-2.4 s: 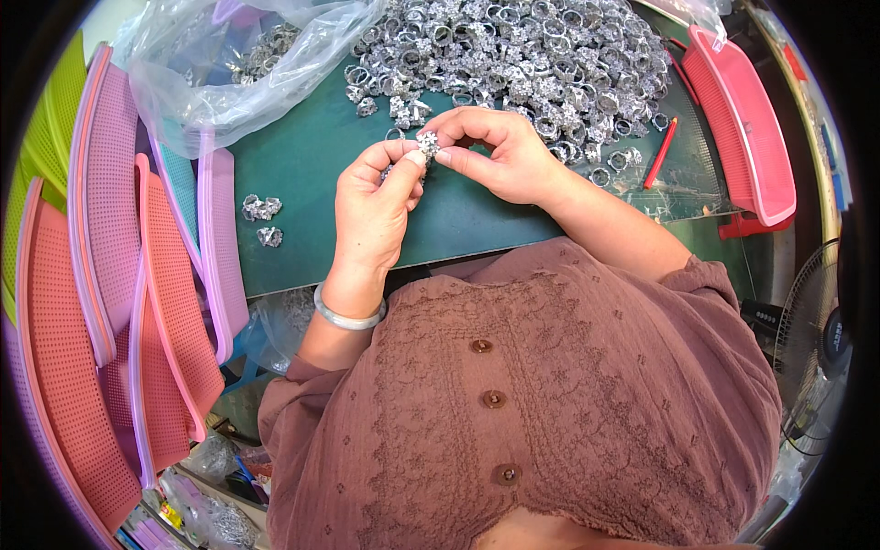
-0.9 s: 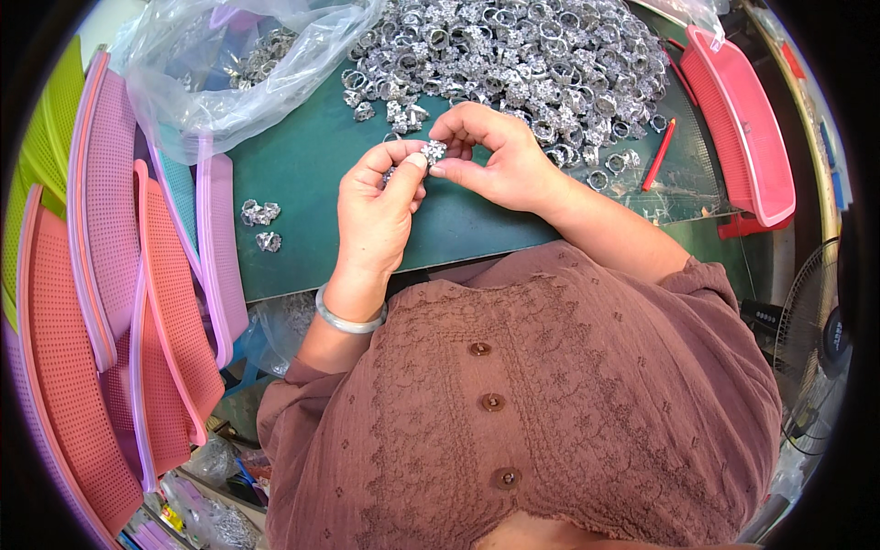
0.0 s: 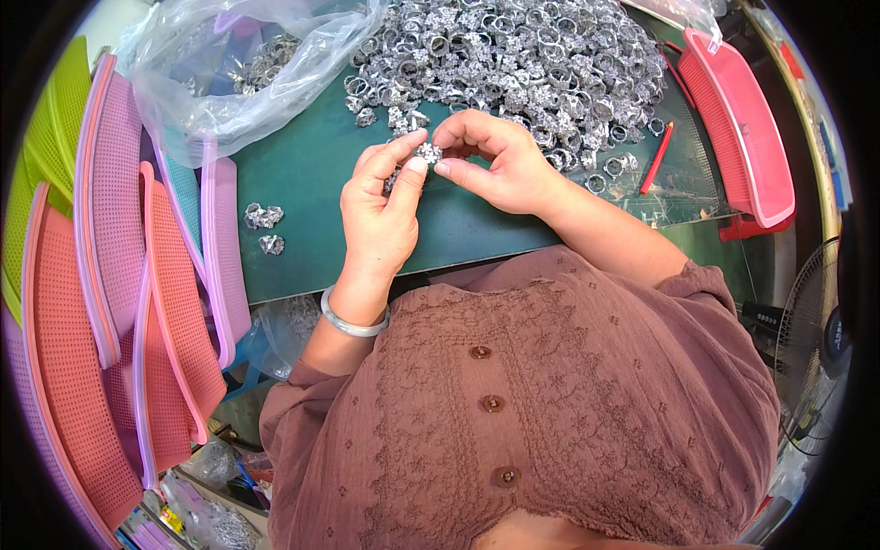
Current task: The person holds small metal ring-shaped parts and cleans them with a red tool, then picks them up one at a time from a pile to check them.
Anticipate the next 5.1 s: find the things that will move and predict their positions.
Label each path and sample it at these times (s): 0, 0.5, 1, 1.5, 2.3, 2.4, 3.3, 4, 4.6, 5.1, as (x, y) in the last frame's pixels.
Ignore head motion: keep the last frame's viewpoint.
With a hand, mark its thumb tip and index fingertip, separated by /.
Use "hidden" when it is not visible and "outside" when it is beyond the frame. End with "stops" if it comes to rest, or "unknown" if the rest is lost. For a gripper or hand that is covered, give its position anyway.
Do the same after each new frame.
left hand: (422, 163)/(421, 139) (419, 163)/(419, 144) (424, 163)/(421, 151) (439, 177)/(434, 171) (442, 180)/(435, 177) (442, 180)/(435, 177) (435, 176)/(431, 168) (438, 176)/(432, 172) (425, 167)/(436, 157) (415, 170)/(419, 155)
right hand: (441, 168)/(443, 147) (441, 167)/(439, 148) (446, 161)/(436, 146) (448, 154)/(435, 148) (450, 154)/(436, 149) (450, 154)/(436, 150) (450, 156)/(438, 143) (451, 159)/(434, 148) (448, 159)/(432, 142) (453, 149)/(430, 131)

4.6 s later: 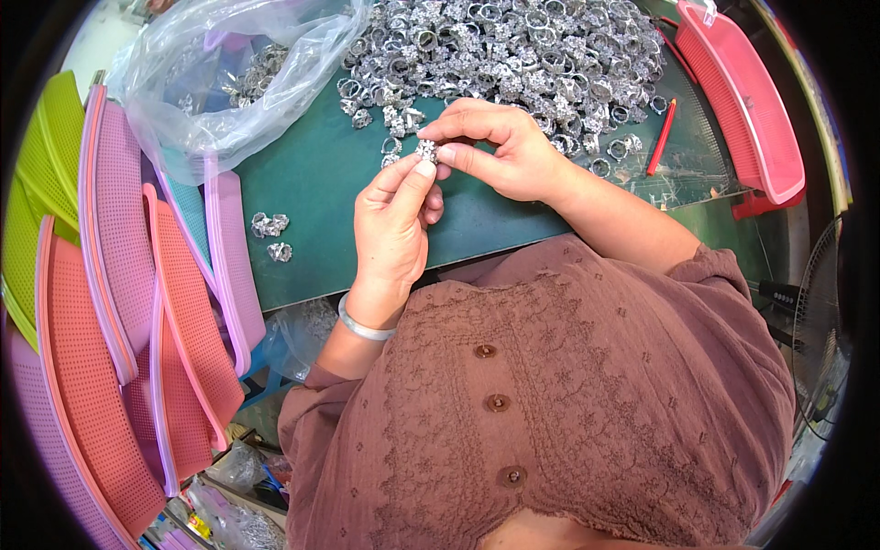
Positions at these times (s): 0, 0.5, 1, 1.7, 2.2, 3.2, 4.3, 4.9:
left hand: (424, 164)/(434, 153) (413, 168)/(416, 152) (421, 163)/(414, 158) (426, 170)/(416, 161) (428, 169)/(417, 158) (425, 170)/(423, 159) (430, 173)/(428, 159) (396, 152)/(422, 154)

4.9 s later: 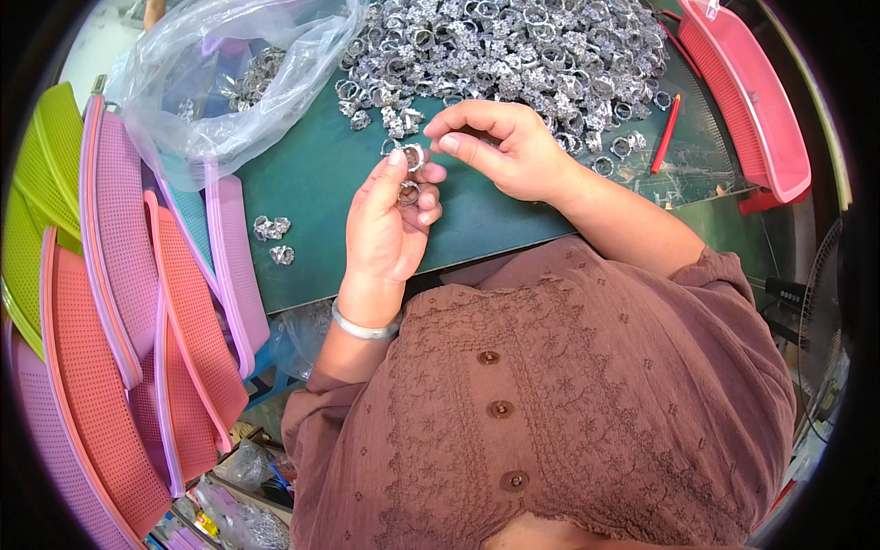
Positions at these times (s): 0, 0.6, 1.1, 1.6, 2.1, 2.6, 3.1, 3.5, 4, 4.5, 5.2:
silver ring with ornate top: (413, 157) (401, 161) (346, 191) hidden hidden hidden hidden hidden hidden hidden hidden
silver ring with ornate top: (408, 192) (404, 195) (354, 203) hidden hidden hidden hidden hidden hidden hidden hidden
silver ring with ornate top: hidden hidden (417, 166) (422, 152) (424, 150) (426, 150) (430, 148) (433, 146) (434, 142) (443, 133) (464, 113)
left hand: (395, 154)/(421, 155) (380, 158)/(414, 159) (319, 186)/(347, 158) (388, 186)/(391, 170) (417, 168)/(417, 161) (417, 161)/(420, 158) unknown
right hand: (444, 146)/(432, 136) (449, 139)/(435, 129) (445, 165)/(424, 158) (442, 159)/(436, 154) (443, 156)/(436, 155) (443, 162)/(443, 157) (444, 158)/(439, 137) (446, 159)/(436, 135) (448, 157)/(444, 132) (456, 151)/(455, 127) (470, 135)/(476, 111)

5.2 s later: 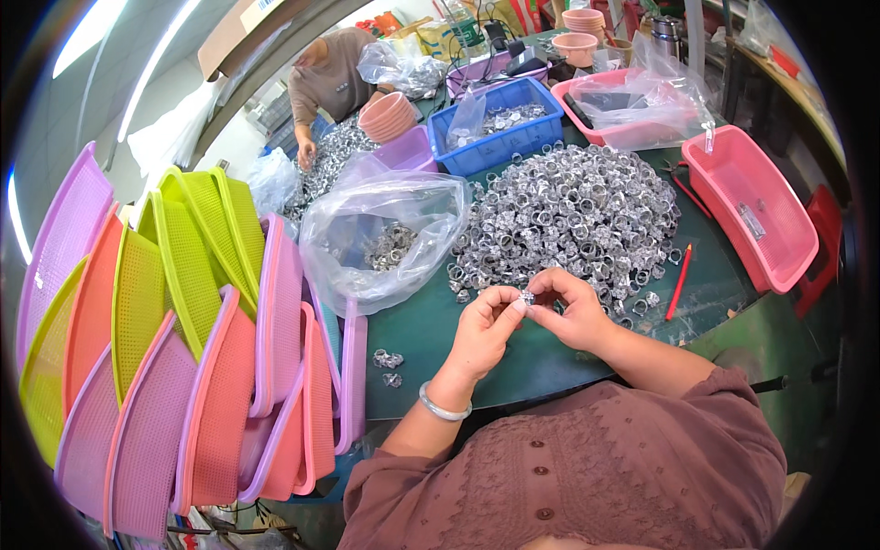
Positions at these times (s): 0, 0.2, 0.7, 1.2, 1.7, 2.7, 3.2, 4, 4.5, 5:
silver ring with ornate top: (527, 297) (534, 310) (503, 277) (472, 274) (479, 275) (551, 253) (642, 252) (691, 286) (658, 278) (584, 310)
left hand: (520, 303)/(524, 298) (532, 315)/(540, 308) (500, 285)/(509, 279) (472, 287)/(476, 277) (475, 285)/(485, 279) (546, 262)/(551, 257) (636, 254)/(640, 252) (688, 287)/(689, 284) (649, 285)/(660, 281) (613, 305)/(618, 301)
right hand: (530, 311)/(534, 295) (545, 322)/(544, 304) (696, 284)/(686, 274) (698, 282)/(694, 273) (700, 288)/(697, 278) (718, 307)/(713, 289) (793, 362)/(798, 344) (807, 415)/(816, 408) (788, 370)/(796, 363) (763, 352)/(769, 340)

